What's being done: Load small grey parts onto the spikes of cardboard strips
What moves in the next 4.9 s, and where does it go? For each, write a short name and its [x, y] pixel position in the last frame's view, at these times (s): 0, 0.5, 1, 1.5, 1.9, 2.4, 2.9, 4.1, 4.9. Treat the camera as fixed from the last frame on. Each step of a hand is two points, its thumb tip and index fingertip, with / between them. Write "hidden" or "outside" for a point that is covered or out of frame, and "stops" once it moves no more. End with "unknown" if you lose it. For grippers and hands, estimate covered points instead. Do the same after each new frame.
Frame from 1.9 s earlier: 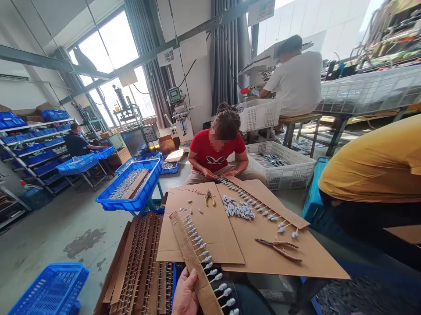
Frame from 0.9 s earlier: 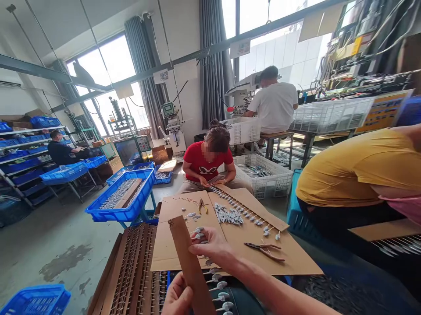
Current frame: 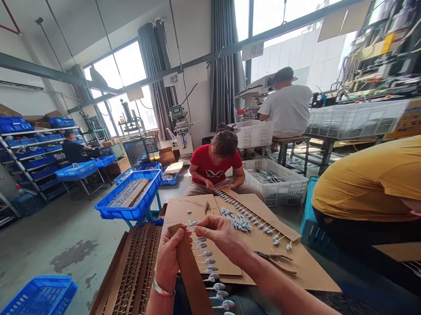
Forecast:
cardboard strip with grey parts on its spikes: [191, 275] [194, 274] [195, 274] [195, 273] [194, 273] [191, 275] [181, 266] [185, 272] [193, 281]
short wooden spike: hidden hidden hidden hidden [201, 226] [209, 229] [203, 235] stops
thin wooden toothpick: hidden hidden hidden hidden hidden hidden [198, 204] hidden [190, 229]
left hand: [182, 228]/[184, 226] [184, 227]/[186, 226] [185, 227]/[187, 224] [188, 227]/[189, 226] [186, 227]/[187, 227] [180, 228]/[181, 227] [172, 231]/[172, 229] [176, 232]/[178, 235] [179, 229]/[183, 234]
right hand: [193, 228]/[197, 231] [193, 230]/[194, 226] [191, 236]/[193, 222] [199, 233]/[200, 224] [206, 234]/[205, 229] [212, 230]/[211, 231] [211, 233]/[208, 234] unknown

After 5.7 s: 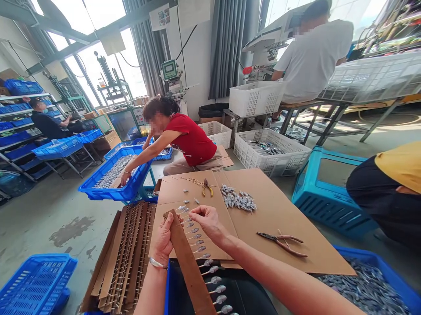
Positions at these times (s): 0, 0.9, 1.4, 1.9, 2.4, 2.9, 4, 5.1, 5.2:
small grey oval part: [197, 201] [197, 201] [197, 201] [197, 201] [197, 202] [190, 209] [188, 218] stops
left hand: [173, 213]/[176, 215] [174, 212]/[177, 214] [177, 211]/[178, 212] [178, 211]/[179, 213] [177, 220]/[175, 216] [179, 219]/[181, 217] [182, 219]/[185, 216] stops
right hand: [189, 214]/[190, 217] [189, 214]/[192, 217] [184, 215]/[191, 220] [182, 217]/[189, 221] [199, 203]/[199, 203] [192, 210]/[191, 212] [191, 215]/[189, 221] stops

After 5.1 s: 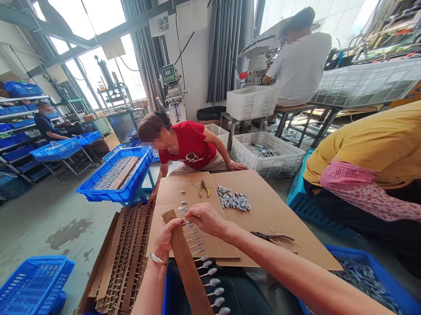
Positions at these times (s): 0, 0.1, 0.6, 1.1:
cardboard strip with grey parts on its spikes: [187, 265] [187, 266] [187, 288] outside
left hand: [183, 219]/[181, 217] [182, 219]/[182, 217] [167, 220]/[168, 223] [125, 242]/[129, 249]
right hand: [187, 217]/[185, 220] [187, 218]/[185, 221] [226, 246]/[225, 249] outside

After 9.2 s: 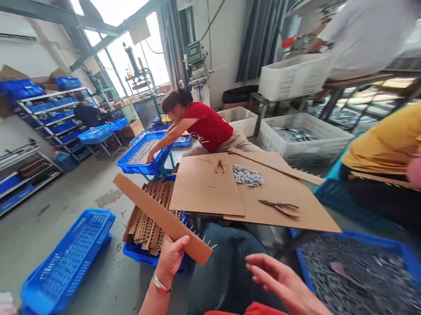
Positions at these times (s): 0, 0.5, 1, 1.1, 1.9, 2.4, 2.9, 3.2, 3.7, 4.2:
cardboard strip with bare spikes: [163, 219] [195, 219] [203, 231] [206, 234] [220, 238] [222, 239] [223, 241] [224, 239] [219, 239] [220, 241]
left hand: [185, 238]/[181, 229] [218, 241]/[212, 234] [204, 223]/[206, 224] [204, 218]/[206, 222] [223, 227]/[224, 228] [226, 228]/[226, 230] [224, 227]/[224, 229] [226, 227]/[225, 230] [221, 226]/[221, 227] [221, 228]/[221, 230]
right hand: [245, 268]/[240, 265] [242, 256]/[243, 266] [242, 272]/[245, 284] [243, 278]/[246, 290] [230, 233]/[233, 243] [234, 234]/[236, 245] [235, 236]/[237, 246] [234, 236]/[238, 247] [243, 227]/[242, 236] [242, 236]/[236, 238]

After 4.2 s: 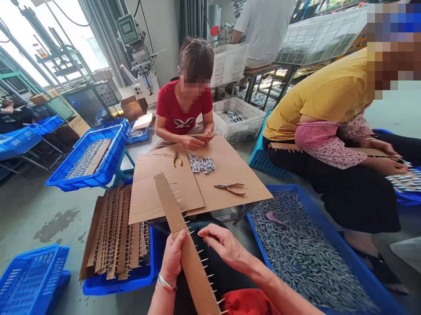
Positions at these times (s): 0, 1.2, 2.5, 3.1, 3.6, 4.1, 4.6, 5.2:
right hand: [204, 235]/[199, 237] [200, 241]/[200, 245] [201, 234]/[205, 241] [199, 237]/[205, 245] [204, 230]/[208, 239] [207, 226]/[208, 232] [209, 242]/[206, 249] [210, 244]/[211, 253]

